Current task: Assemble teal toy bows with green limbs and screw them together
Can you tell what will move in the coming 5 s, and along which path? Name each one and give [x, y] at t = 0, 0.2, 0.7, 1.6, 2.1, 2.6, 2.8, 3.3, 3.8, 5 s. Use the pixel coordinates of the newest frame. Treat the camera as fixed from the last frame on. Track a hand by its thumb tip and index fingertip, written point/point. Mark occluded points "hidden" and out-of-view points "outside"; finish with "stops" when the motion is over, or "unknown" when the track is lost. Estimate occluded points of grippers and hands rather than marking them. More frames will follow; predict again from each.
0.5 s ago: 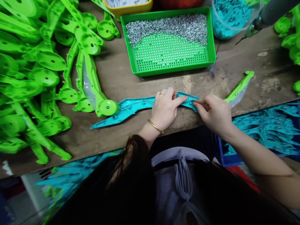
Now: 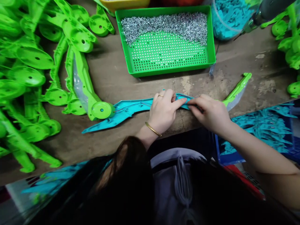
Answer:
right hand: [190, 106]/[188, 104] [191, 106]/[189, 101] [195, 106]/[194, 103] [196, 105]/[196, 102] [195, 109]/[193, 104] [197, 109]/[195, 100] [207, 101]/[204, 95] [202, 104]/[199, 101] [187, 100]/[186, 100] [185, 99]/[186, 101]

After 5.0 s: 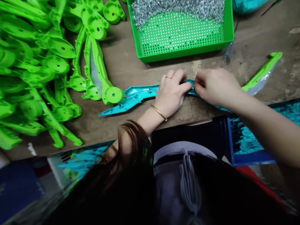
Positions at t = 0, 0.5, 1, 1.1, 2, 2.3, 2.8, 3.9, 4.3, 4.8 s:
teal wired bow body with green limb: [174, 90] [174, 92] [175, 91] [175, 91] [175, 89] [175, 90] [178, 91] [180, 96] [180, 102] [182, 86]
green bow limb with clear insert: [258, 79] [258, 79] [258, 79] [258, 79] [258, 79] [258, 79] [258, 79] [274, 82] [288, 87] outside
left hand: [187, 87]/[190, 89] [183, 92]/[183, 87] [183, 90]/[181, 84] [183, 89]/[180, 84] [182, 96]/[181, 92] [184, 100]/[182, 96] [196, 98]/[197, 95] [219, 116]/[212, 110] [220, 107]/[221, 93] [246, 88]/[225, 75]
right hand: [196, 85]/[196, 88] [214, 87]/[212, 87] [210, 88]/[208, 88] [206, 88]/[205, 87] [185, 86]/[182, 83] [185, 87]/[181, 87] [234, 84]/[227, 77] [211, 107]/[211, 96] [221, 118]/[218, 104] [243, 54]/[237, 71]

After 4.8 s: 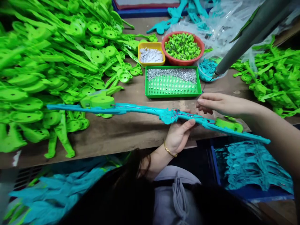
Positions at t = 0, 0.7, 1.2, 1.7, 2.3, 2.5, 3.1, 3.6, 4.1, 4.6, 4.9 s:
teal wired bow body with green limb: [168, 116] [179, 85] [174, 96] [164, 109] [158, 130] [157, 129] [164, 123] [170, 116] [171, 115] [170, 119] [171, 118]
green bow limb with clear insert: [230, 125] [243, 115] [227, 127] [225, 137] [200, 129] [208, 135] [221, 124] [214, 123] [219, 111] [224, 116] [225, 111]
left hand: [197, 120]/[191, 112] [204, 89]/[200, 91] [195, 91]/[199, 92] [192, 108]/[190, 103] [188, 129]/[181, 113] [184, 131]/[180, 118] [182, 121]/[181, 118] [189, 134]/[188, 129] [199, 123]/[200, 122] [196, 124]/[196, 125] [195, 124]/[196, 125]
right hand: [195, 105]/[198, 111] [196, 88]/[191, 99] [197, 94]/[201, 100] [214, 120]/[217, 119] [208, 132]/[200, 132] [205, 153]/[189, 140] [222, 136]/[219, 132] [216, 130]/[220, 120] [217, 123]/[214, 114] [216, 130]/[218, 128] [217, 122]/[217, 126]

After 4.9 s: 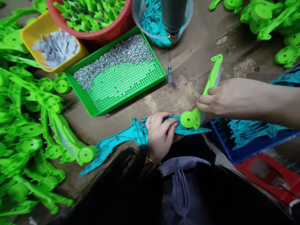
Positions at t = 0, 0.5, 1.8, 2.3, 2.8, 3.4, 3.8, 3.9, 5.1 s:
teal wired bow body with green limb: [140, 131] [141, 131] [135, 136] [133, 139] [132, 139] [132, 139] [136, 137] stops
green bow limb with clear insert: [207, 92] [195, 91] [175, 103] stops
left hand: [176, 122]/[177, 122] [176, 119]/[177, 117] [158, 133]/[158, 125] [147, 138]/[150, 134] [144, 139]/[146, 136] [159, 134]/[160, 130] [168, 132]/[165, 126] [169, 132]/[165, 125] [167, 136]/[168, 126]
right hand: [202, 111]/[205, 113] [201, 104]/[188, 98] [167, 119]/[171, 115] [163, 125]/[164, 123] [168, 126]/[166, 124] [157, 125]/[168, 121] [161, 127]/[168, 119] [162, 126]/[167, 119] [161, 126]/[160, 129]

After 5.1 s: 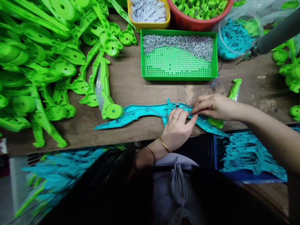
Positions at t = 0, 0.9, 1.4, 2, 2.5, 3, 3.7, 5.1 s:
teal wired bow body with green limb: [168, 111] [169, 110] [170, 111] [171, 116] [171, 116] [172, 114] [168, 115] [171, 112]
left hand: [193, 124]/[198, 117] [175, 117]/[174, 110] [174, 117]/[172, 111] [171, 116]/[175, 112] [182, 114]/[181, 113] [184, 114]/[181, 114] [179, 130]/[175, 116] [174, 126]/[171, 116]
right hand: [197, 112]/[191, 115] [198, 116]/[192, 117] [191, 116]/[193, 112] [193, 114]/[192, 113] [190, 115]/[188, 114] [188, 116]/[189, 112] [177, 117]/[174, 112] [188, 118]/[186, 116]

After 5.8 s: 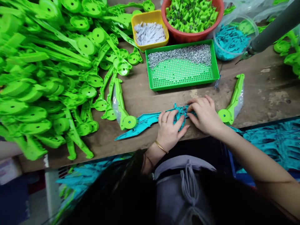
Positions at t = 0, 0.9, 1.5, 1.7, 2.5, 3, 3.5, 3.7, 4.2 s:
left hand: [187, 125]/[184, 117] [193, 126]/[190, 112] [193, 125]/[190, 112] [195, 123]/[191, 108] [173, 126]/[172, 119] [143, 19]/[142, 23] unknown
right hand: [189, 112]/[189, 111] [195, 114]/[196, 110] [197, 115]/[197, 111] [198, 110]/[197, 106] [183, 112]/[181, 108] [193, 108]/[186, 102] unknown

